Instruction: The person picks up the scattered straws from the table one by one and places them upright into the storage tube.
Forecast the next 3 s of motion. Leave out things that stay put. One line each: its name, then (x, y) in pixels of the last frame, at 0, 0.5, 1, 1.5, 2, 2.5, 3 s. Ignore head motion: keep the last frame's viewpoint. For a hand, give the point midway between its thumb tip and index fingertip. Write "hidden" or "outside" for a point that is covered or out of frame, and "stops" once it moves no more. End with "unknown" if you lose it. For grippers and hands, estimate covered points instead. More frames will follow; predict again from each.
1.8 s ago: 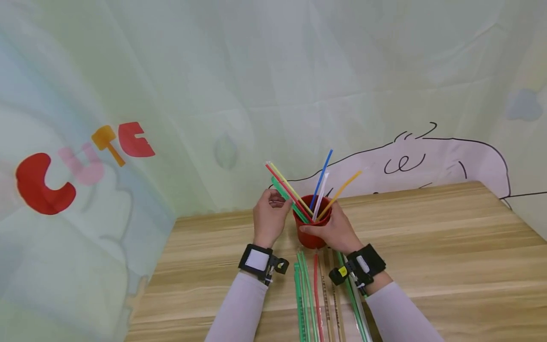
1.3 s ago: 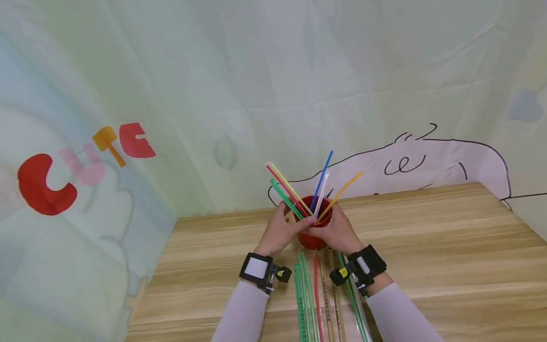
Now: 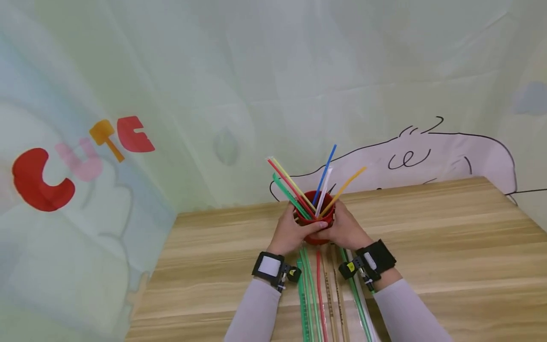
white paper-wrapped straw: (365, 303) (365, 303) (365, 303) (362, 296) (367, 265) (365, 219) (349, 180)
right hand: (302, 214) (321, 221) (343, 255) (340, 263) (351, 236) (365, 195) (354, 166)

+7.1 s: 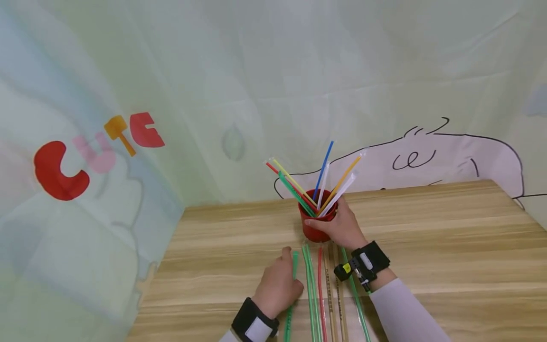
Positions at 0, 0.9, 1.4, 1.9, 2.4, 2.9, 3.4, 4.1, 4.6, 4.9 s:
dark green straw in printed wrapper: (291, 298) (264, 191) (290, 193) (298, 195) stops
left hand: (282, 262) (235, 172) (267, 182) (279, 187) (300, 200) (308, 205) stops
right hand: (304, 206) (303, 205) (303, 205) (304, 206) (305, 206) (307, 207) (307, 208) (319, 217) (328, 232) (332, 247)

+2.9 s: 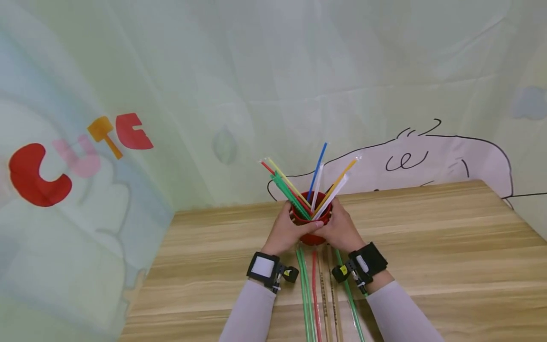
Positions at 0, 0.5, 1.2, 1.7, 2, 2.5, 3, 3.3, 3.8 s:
light green wrapped straw: (351, 300) (351, 300) (351, 300) (351, 300) (351, 300) (349, 295) (353, 291) (355, 283) (358, 263)
right hand: (301, 210) (301, 211) (314, 219) (323, 235) (327, 250) (327, 256) (331, 248) (338, 239) (350, 223)

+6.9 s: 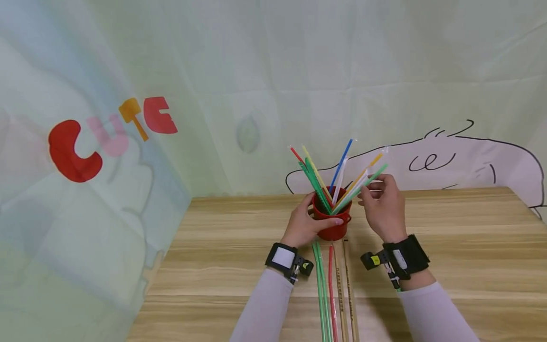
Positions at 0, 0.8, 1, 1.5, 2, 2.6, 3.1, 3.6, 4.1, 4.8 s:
left hand: (321, 203) (322, 203) (322, 203) (320, 202) (318, 204) (319, 204) (319, 204) (304, 211) (304, 256) (302, 264)
right hand: (354, 182) (355, 181) (351, 184) (330, 204) (317, 202) stops

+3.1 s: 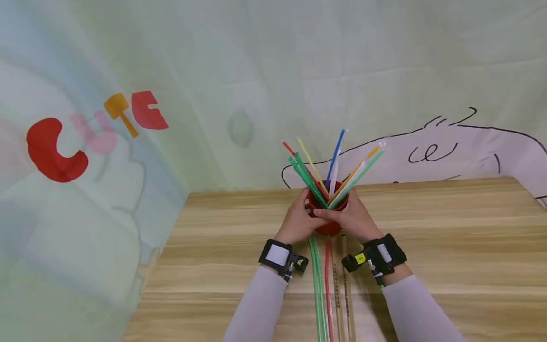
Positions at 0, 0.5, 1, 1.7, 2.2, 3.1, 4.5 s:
light green wrapped straw: (316, 290) (316, 290) (316, 290) (306, 288) (303, 287) (287, 233) (290, 167)
left hand: (315, 199) (299, 207) (299, 253) (298, 261) (294, 259) (270, 202) (270, 155)

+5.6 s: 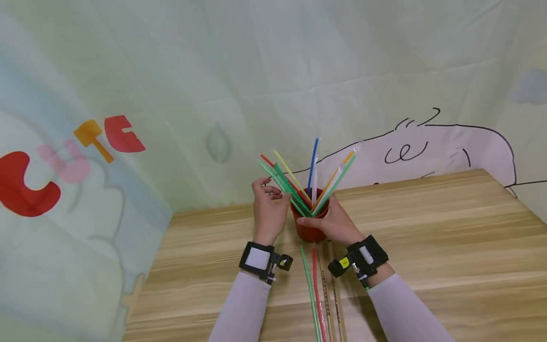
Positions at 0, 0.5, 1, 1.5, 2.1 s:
left hand: (270, 185) (280, 205) (296, 209) stops

